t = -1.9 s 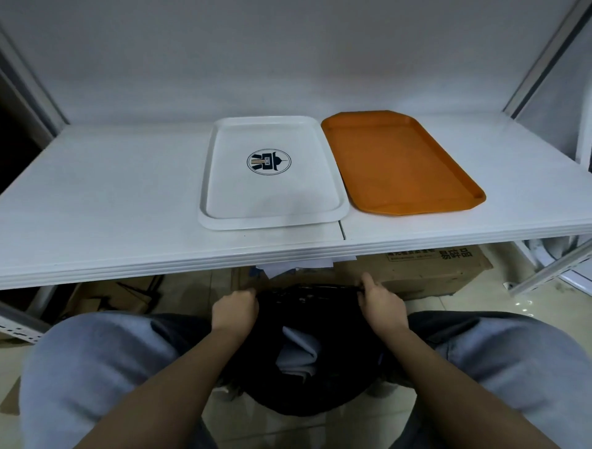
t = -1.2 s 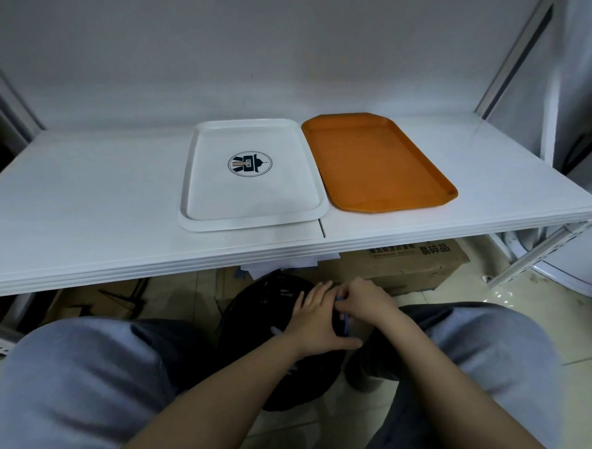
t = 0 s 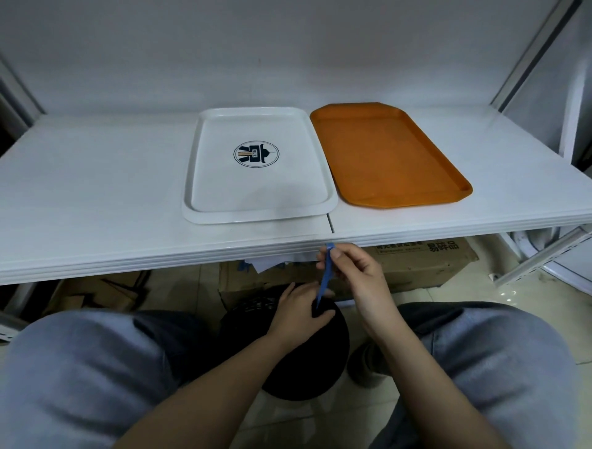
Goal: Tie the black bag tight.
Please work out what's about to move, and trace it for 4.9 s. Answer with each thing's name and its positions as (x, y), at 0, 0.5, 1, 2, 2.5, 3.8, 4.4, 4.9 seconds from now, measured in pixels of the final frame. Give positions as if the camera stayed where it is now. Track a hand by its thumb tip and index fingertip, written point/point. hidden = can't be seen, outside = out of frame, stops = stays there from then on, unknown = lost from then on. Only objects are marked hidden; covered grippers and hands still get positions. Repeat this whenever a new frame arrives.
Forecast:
black trash bag with blue drawstrings: (303, 347) (303, 346) (301, 351) (276, 350) (291, 333) (283, 343) (288, 337) (290, 334)
left hand: (331, 303)/(331, 294) (313, 305)/(311, 311) (313, 308)/(309, 304) (230, 336)/(227, 336) (228, 319)/(233, 330) (247, 319)/(244, 326) (245, 325)/(245, 329) (229, 319)/(243, 325)
right hand: (333, 250)/(320, 249) (347, 244)/(336, 247) (355, 250)/(341, 259) (243, 315)/(238, 320) (237, 335)/(241, 336) (255, 320)/(251, 326) (255, 324)/(257, 318) (238, 325)/(246, 333)

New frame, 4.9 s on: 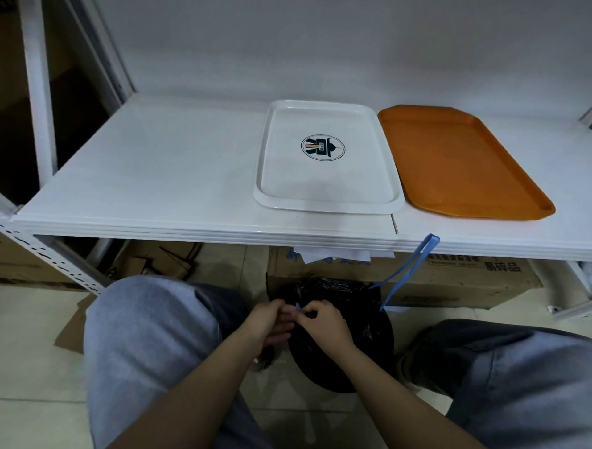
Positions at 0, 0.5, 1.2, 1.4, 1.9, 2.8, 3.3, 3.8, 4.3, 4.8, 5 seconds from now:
black trash bag with blue drawstrings: (340, 326) (336, 336) (343, 333) (343, 336) (351, 337) (347, 337) (354, 342) (354, 339) stops
left hand: (284, 301)/(296, 309) (323, 324)/(314, 296) (306, 323)/(302, 331) (313, 331)/(308, 318) (354, 325)/(347, 312) (345, 325)/(346, 315) (377, 328)/(371, 303) (359, 310)/(350, 312) (361, 308)/(363, 296) (342, 294)/(354, 304) (337, 290)/(349, 301)
right hand: (292, 308)/(298, 317) (305, 298)/(301, 308) (338, 256)/(335, 265) (348, 254)/(343, 262) (349, 255)/(345, 263) (398, 295)/(403, 302) (353, 265)/(349, 273) (373, 250)/(381, 275) (383, 238)/(373, 251) (401, 248)/(399, 248) (374, 275)/(400, 258)

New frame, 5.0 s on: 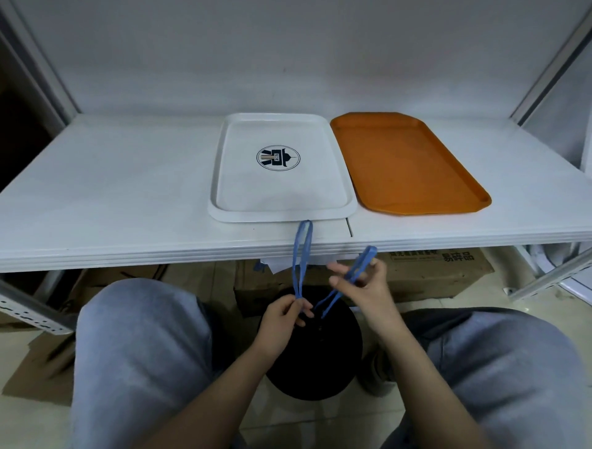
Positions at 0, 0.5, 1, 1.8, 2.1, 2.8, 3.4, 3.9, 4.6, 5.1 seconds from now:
left hand: (299, 297)/(311, 307) (302, 296)/(314, 299) (308, 293)/(313, 310) (311, 291)/(315, 316) (303, 290)/(316, 307) (314, 302)/(316, 302) (311, 303)/(314, 302) (307, 310)/(303, 304) (308, 301)/(308, 304) (308, 301)/(308, 304)
right hand: (330, 279)/(353, 259) (327, 291)/(319, 311) (314, 291)/(325, 304) (318, 296)/(304, 267) (318, 305)/(323, 308) (312, 307)/(324, 328) (309, 308)/(304, 310) (312, 305)/(302, 299) (311, 303)/(312, 301) (311, 302)/(313, 294)

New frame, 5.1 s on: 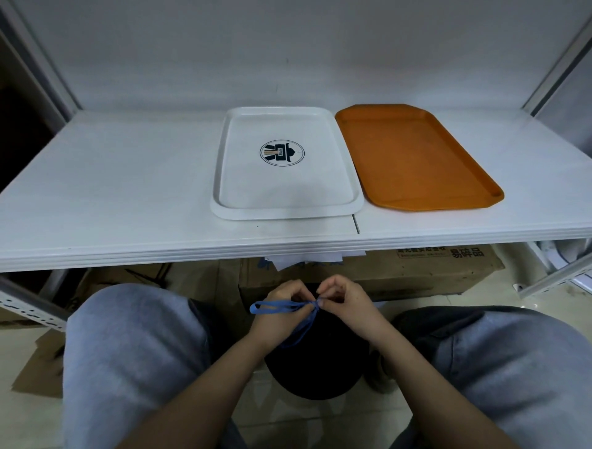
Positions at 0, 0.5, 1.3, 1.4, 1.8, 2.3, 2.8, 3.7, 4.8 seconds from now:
left hand: (314, 301)/(314, 303) (314, 304)/(313, 303) (293, 299)/(281, 320) (287, 305)/(277, 326) (284, 309)/(276, 329) (285, 311)/(282, 328) (297, 314)/(308, 300) (322, 299)/(325, 317) (309, 293)/(319, 306)
right hand: (317, 302)/(318, 293) (332, 288)/(326, 292) (355, 274)/(360, 290) (363, 278)/(367, 292) (371, 276)/(371, 291) (338, 274)/(341, 296) (311, 275)/(308, 298) (319, 265)/(314, 284) (314, 291)/(316, 295)

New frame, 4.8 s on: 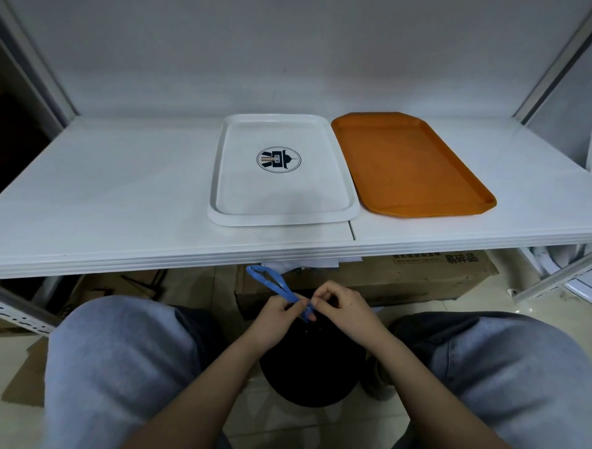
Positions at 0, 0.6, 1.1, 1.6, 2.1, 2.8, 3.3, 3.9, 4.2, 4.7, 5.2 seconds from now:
left hand: (305, 299)/(316, 312) (307, 301)/(314, 310) (307, 302)/(317, 305) (310, 317)/(308, 309) (294, 308)/(296, 313) (299, 312)/(300, 309) (306, 305)/(308, 305) (293, 305)/(296, 309) (285, 310)/(286, 317) (288, 307)/(291, 307) (278, 308)/(287, 315)
right hand: (310, 297)/(312, 301) (312, 301)/(313, 302) (311, 316)/(317, 323) (316, 312)/(320, 324) (305, 310)/(302, 317) (310, 302)/(300, 294) (313, 302)/(307, 301) (330, 315)/(323, 300) (342, 321)/(335, 306) (336, 295)/(331, 293) (334, 298)/(330, 297)

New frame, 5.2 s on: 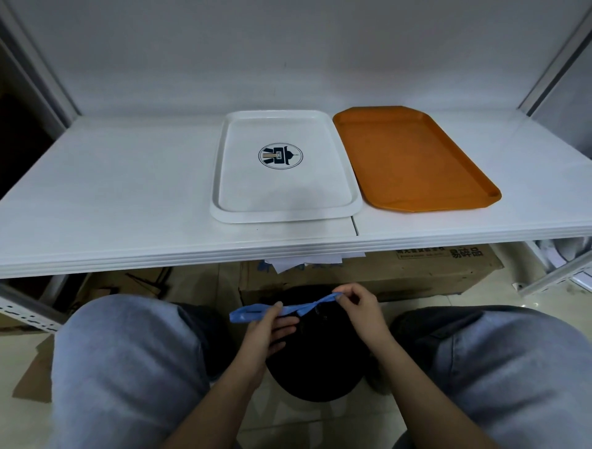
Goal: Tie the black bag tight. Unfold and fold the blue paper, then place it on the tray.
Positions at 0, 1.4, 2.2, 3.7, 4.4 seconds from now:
black trash bag with blue drawstrings: (316, 344) (318, 342) (315, 342) (317, 361) hidden
left hand: (281, 304)/(291, 311) (325, 334)/(299, 299) (311, 345)/(298, 313) (308, 260)/(302, 258) (309, 66)/(316, 82)
right hand: (338, 294)/(333, 293) (318, 309)/(326, 296) (315, 339)/(325, 317) (331, 264)/(334, 273) (343, 87)/(335, 100)

